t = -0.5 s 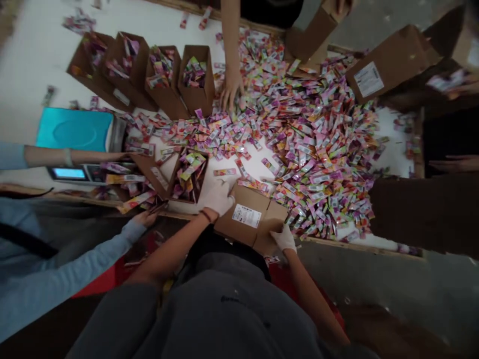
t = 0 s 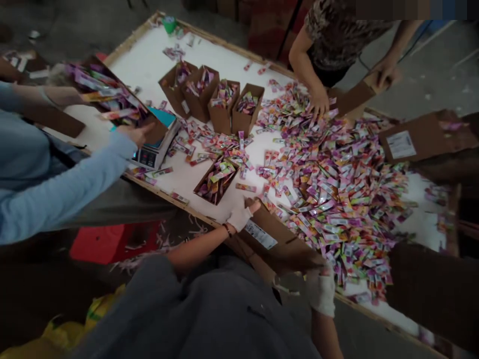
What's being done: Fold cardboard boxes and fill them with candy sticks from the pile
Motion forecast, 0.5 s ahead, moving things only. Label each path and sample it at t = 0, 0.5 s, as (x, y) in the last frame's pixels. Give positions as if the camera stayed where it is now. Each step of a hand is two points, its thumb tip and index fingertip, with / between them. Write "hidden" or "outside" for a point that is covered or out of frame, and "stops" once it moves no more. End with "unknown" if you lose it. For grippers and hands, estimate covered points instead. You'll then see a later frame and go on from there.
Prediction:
brown cardboard box with white label: (278, 245) (272, 254)
left hand: (257, 204)/(249, 202) (271, 228)/(262, 210)

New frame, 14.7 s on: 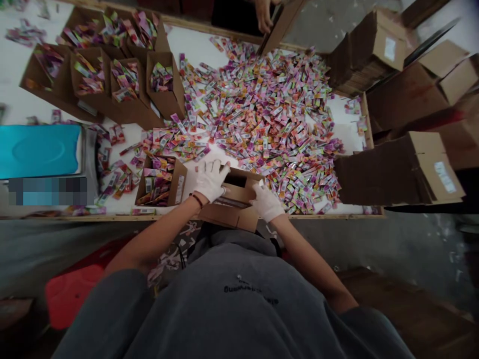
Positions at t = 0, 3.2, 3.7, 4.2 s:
brown cardboard box with white label: (235, 189) (211, 158) (222, 164) (237, 173)
handful of candy sticks: hidden hidden (228, 170) (240, 169)
left hand: (228, 189)/(229, 167) (209, 156)/(205, 158) unknown

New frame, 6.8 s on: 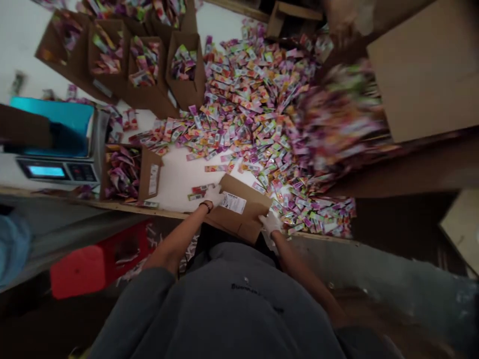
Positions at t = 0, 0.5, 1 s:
flat cardboard box with white label: (239, 208) (247, 210) (255, 211)

